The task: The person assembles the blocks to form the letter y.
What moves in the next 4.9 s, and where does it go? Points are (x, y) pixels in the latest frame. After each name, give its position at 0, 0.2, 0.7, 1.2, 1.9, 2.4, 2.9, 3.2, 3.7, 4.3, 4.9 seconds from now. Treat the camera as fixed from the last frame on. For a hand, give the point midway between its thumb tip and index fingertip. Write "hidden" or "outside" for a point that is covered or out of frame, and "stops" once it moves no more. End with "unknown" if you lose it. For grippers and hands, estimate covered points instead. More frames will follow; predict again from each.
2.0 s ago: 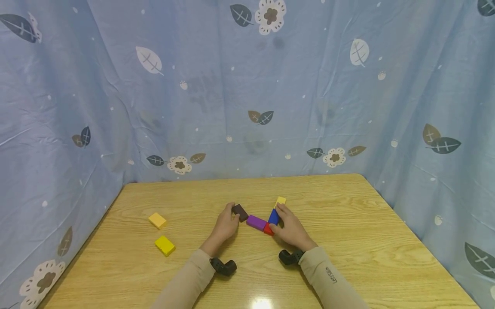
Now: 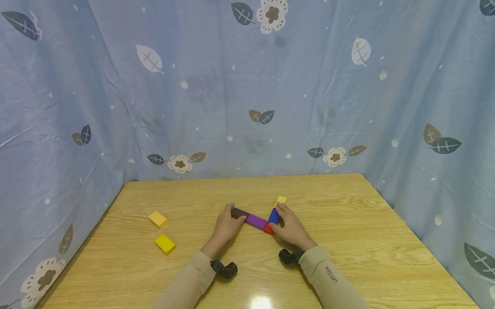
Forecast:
left hand: (240, 211) (239, 210) (233, 212) (222, 220) (163, 233) (162, 243) stops

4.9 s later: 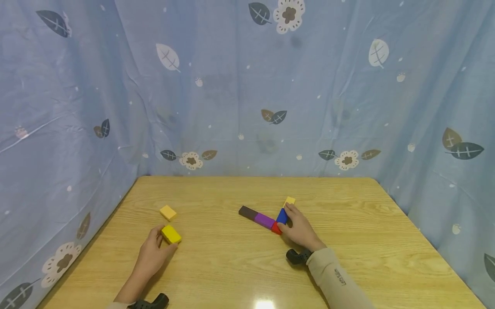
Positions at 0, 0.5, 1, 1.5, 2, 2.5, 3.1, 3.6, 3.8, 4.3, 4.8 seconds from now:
bright yellow block: (172, 234) (181, 234) (200, 235) (219, 233) (246, 234) (259, 239) (265, 245) (268, 246) (269, 246) stops
left hand: (169, 236) (181, 235) (199, 236) (219, 234) (246, 234) (260, 238) (266, 244) (270, 244) (271, 243) stops

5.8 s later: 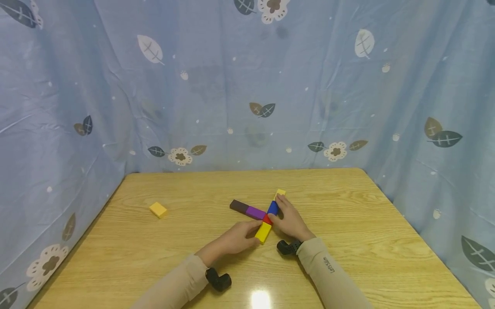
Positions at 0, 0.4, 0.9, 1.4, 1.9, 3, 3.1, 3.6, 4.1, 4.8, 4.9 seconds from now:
pale orange block: (158, 209) (158, 209) (158, 209) (158, 209) (157, 208) (153, 207) (152, 208) (162, 207) (192, 205) (213, 209) (215, 211)
left hand: (264, 233) (250, 231) (183, 204) (151, 205) (157, 207) (153, 208) (152, 208) (162, 207) (192, 206) (213, 209) (216, 211)
right hand: (274, 207) (271, 210) (267, 217) (267, 218) unknown

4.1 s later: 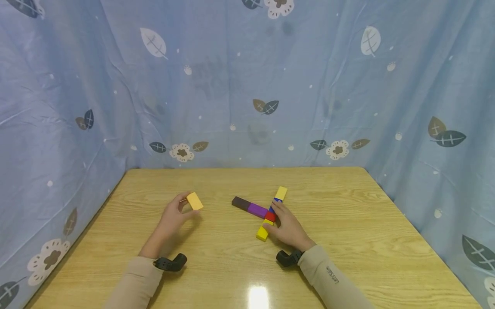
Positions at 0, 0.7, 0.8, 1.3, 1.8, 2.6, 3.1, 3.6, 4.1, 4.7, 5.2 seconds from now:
pale orange block: (195, 202) (216, 206) (218, 208) (238, 220) (251, 229) (255, 236) (256, 240) (255, 242) (256, 245) stops
left hand: (194, 202) (216, 206) (218, 208) (237, 219) (252, 228) (256, 233) (257, 238) (257, 240) (258, 243) stops

